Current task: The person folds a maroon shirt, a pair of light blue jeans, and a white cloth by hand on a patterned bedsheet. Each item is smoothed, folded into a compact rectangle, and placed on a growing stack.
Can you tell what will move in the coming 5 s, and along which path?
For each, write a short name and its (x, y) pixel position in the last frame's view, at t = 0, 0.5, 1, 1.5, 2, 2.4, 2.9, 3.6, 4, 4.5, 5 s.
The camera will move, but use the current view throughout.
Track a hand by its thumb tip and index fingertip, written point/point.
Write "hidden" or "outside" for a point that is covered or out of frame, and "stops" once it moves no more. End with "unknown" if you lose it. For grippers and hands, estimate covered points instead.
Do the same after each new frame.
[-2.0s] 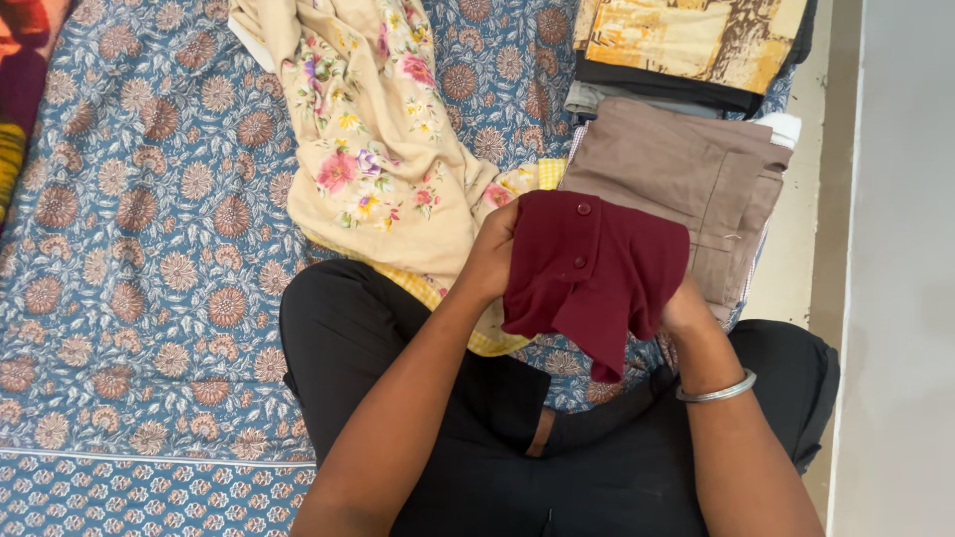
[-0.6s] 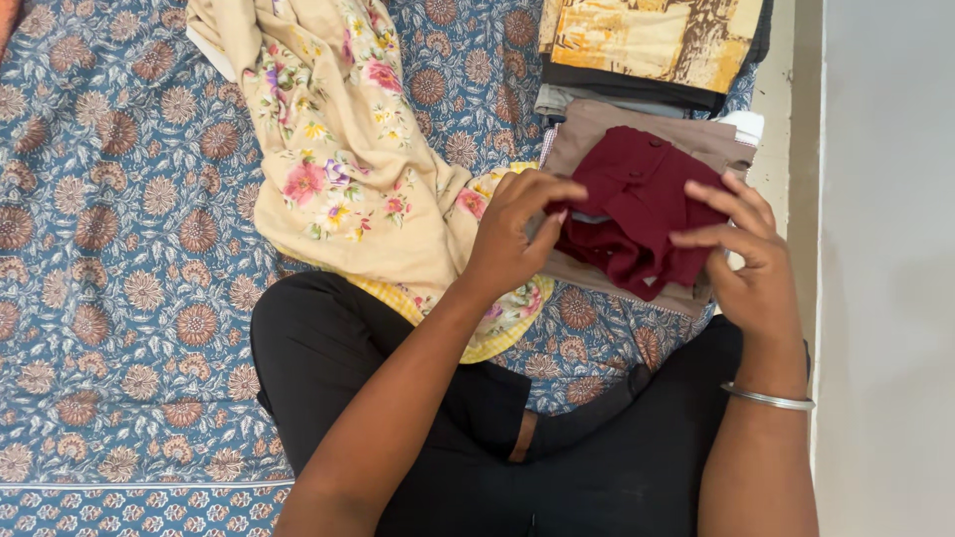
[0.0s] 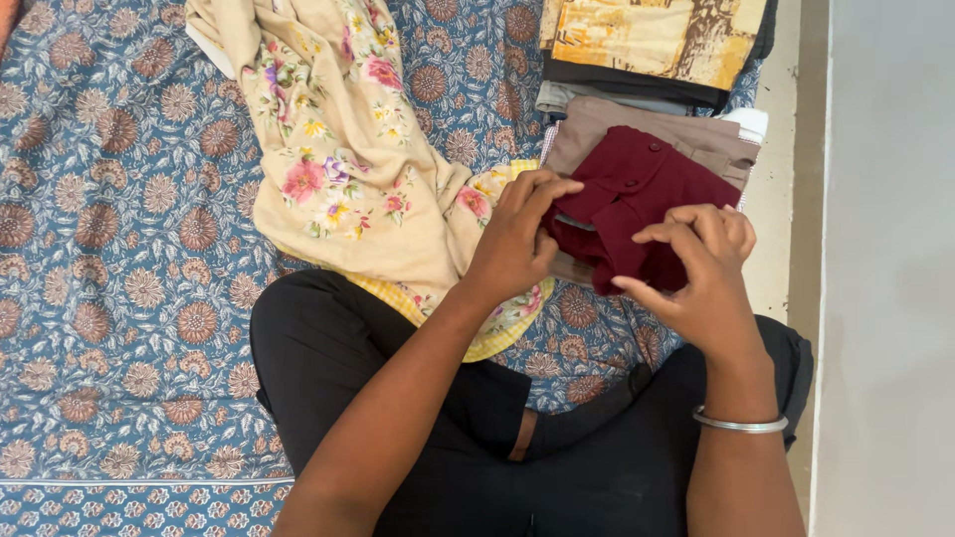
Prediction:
maroon shirt: (639, 203) (640, 205) (647, 210) (635, 201) (637, 203) (638, 202) (642, 206) (639, 216) (615, 236) (613, 257) (646, 206)
left hand: (541, 240)/(575, 188) (552, 236)/(573, 192) (537, 231)/(575, 203) (530, 231)/(557, 191) (556, 248)/(542, 196) (554, 241)/(554, 196) (554, 252)/(582, 215) (579, 263)/(587, 210) (576, 258)/(561, 184) (577, 267)/(580, 233) (588, 226)/(568, 154)
right hand: (621, 283)/(642, 244) (664, 279)/(664, 264) (717, 262)/(718, 262) (598, 261)/(622, 211) (619, 247)/(641, 245) (601, 263)/(608, 204) (635, 271)/(608, 207) (659, 218)/(713, 174) (659, 249)/(692, 224) (656, 262)/(651, 216) (688, 227)/(757, 182)

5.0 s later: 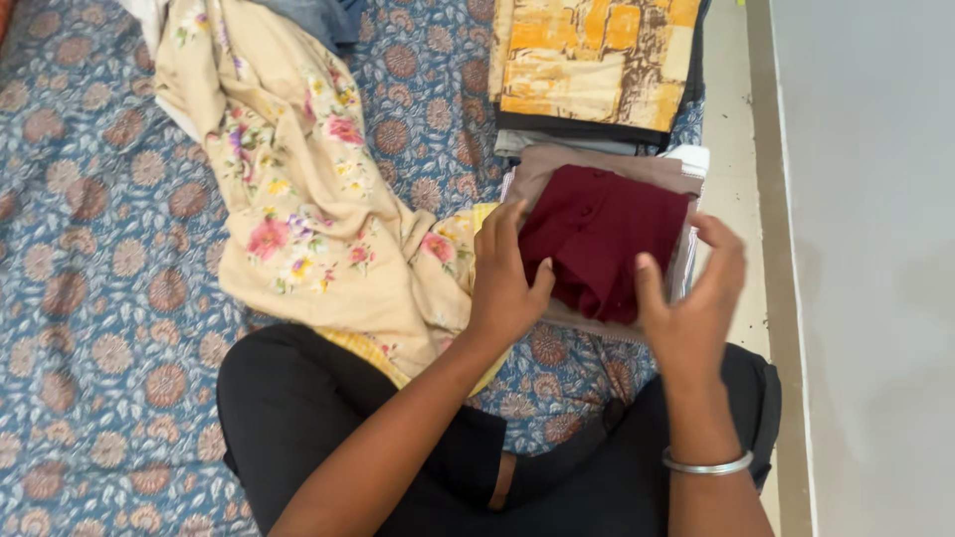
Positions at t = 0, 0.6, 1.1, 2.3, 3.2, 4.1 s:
maroon shirt: (603, 239) (610, 220) (607, 221) (618, 223) stops
light blue jeans: (316, 18) (316, 18) (316, 18) outside (337, 187) (355, 387)
left hand: (552, 259)/(527, 193) (581, 276)/(593, 217) (590, 269)/(592, 210) (365, 57)/(358, 52) (456, 344)/(433, 337) (391, 336)/(384, 270)
right hand: (644, 256)/(703, 212) (585, 253)/(623, 200) (588, 241)/(623, 192) (567, 217)/(570, 188) (555, 216)/(559, 192) (531, 278)/(519, 245)

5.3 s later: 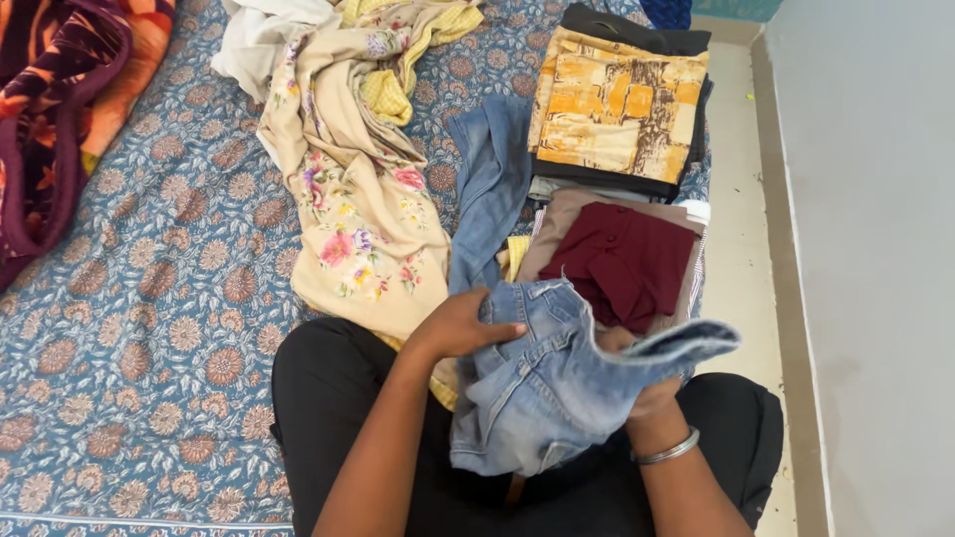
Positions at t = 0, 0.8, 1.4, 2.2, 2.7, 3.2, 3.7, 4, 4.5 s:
light blue jeans: (530, 336) (559, 317) (522, 317) (554, 271) (551, 287) (523, 279) (527, 290) (528, 292) (518, 299)
left hand: (521, 334)/(494, 295) (508, 258)/(462, 228) (371, 233)/(363, 182) (478, 247)/(461, 231) (509, 265)/(518, 248) (463, 244)/(446, 233) (469, 226)/(449, 206) (488, 246)/(474, 236) (469, 278)/(461, 273)
right hand: (621, 366)/(604, 319) (660, 345)/(639, 294) (695, 331)/(680, 278) (712, 292)/(700, 255) (702, 313)/(675, 267) (666, 293)/(652, 279) (671, 337)/(656, 302) (689, 306)/(669, 278) (660, 300)/(663, 278)

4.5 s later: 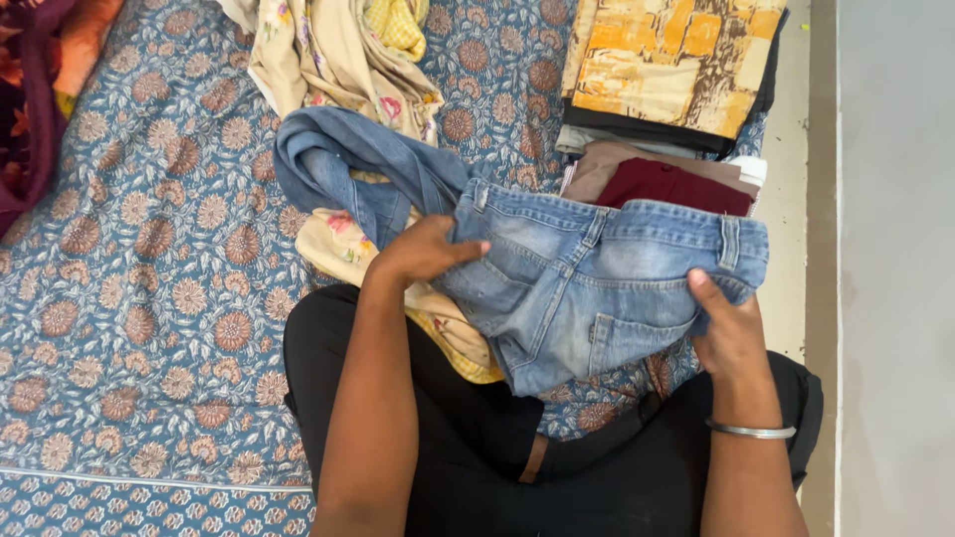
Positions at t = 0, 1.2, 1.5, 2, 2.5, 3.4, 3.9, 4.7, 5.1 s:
light blue jeans: (537, 268) (516, 259) (517, 246) (547, 244) (549, 250) (553, 215) (559, 240) (541, 242) (494, 242)
left hand: (483, 245)/(474, 238) (642, 348)/(674, 267) (579, 333)/(590, 280) (453, 229)/(450, 217) (414, 244)/(390, 193) (297, 202)/(308, 194) (408, 206)/(409, 186) (312, 216)/(290, 217) (101, 152)/(98, 152)
right hand: (696, 274)/(699, 248) (653, 296)/(649, 282) (694, 282)/(692, 264) (799, 281)/(774, 236) (809, 286)/(760, 232) (811, 273)/(772, 231) (779, 278)/(774, 250) (620, 285)/(660, 227) (618, 286)/(653, 229)

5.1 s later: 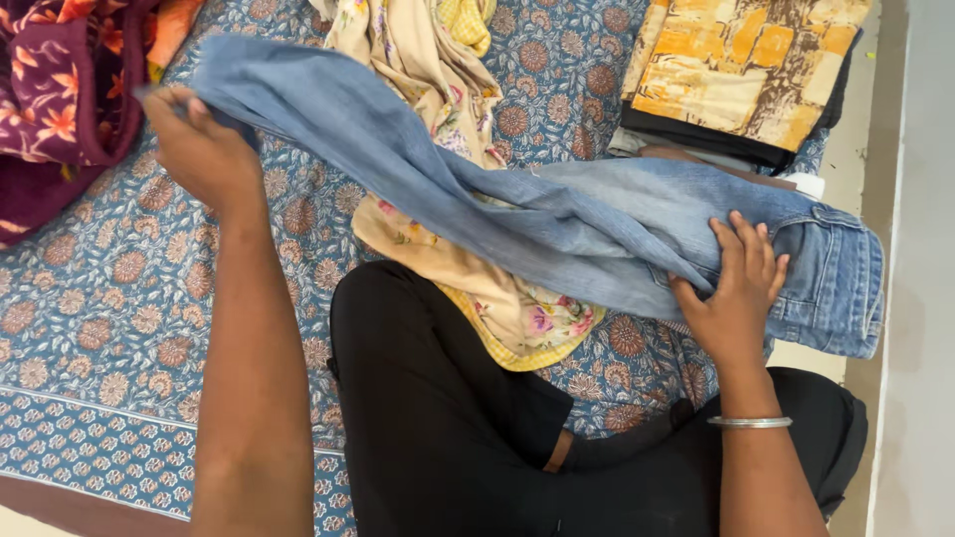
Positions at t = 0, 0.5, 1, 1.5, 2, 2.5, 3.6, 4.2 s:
left hand: (195, 103)/(192, 103) (364, 154)/(320, 150) (373, 167)/(370, 180) (295, 211)/(271, 215) (300, 175)/(279, 184) (238, 142)/(205, 136) (377, 129)/(365, 97) (433, 187)/(430, 165)
right hand: (671, 278)/(715, 222) (672, 278)/(714, 221) (689, 280)/(715, 219) (690, 277)/(720, 217) (686, 277)/(716, 219) (686, 279)/(714, 220) (691, 274)/(716, 216) (692, 272)/(717, 216)

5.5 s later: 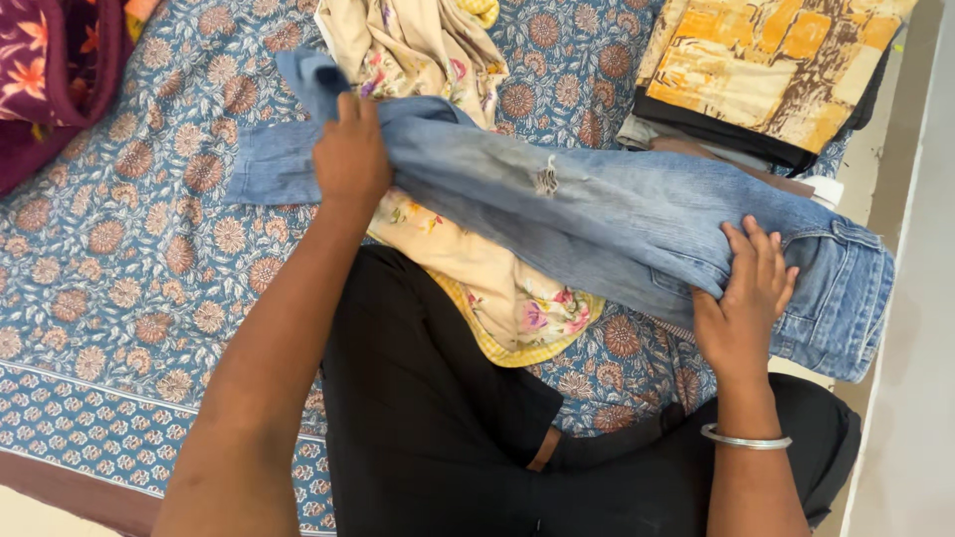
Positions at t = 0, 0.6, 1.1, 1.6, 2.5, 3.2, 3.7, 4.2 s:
light blue jeans: (564, 209) (561, 209) (559, 208) (554, 194) (559, 203) (545, 201) (543, 198) (531, 212)
left hand: (370, 136)/(363, 104) (299, 173)/(228, 172) (293, 155)/(265, 151) (266, 24)/(265, 13) (283, 141)/(245, 124) (278, 135)/(262, 118) (329, 69)/(302, 40) (269, 175)/(229, 148)

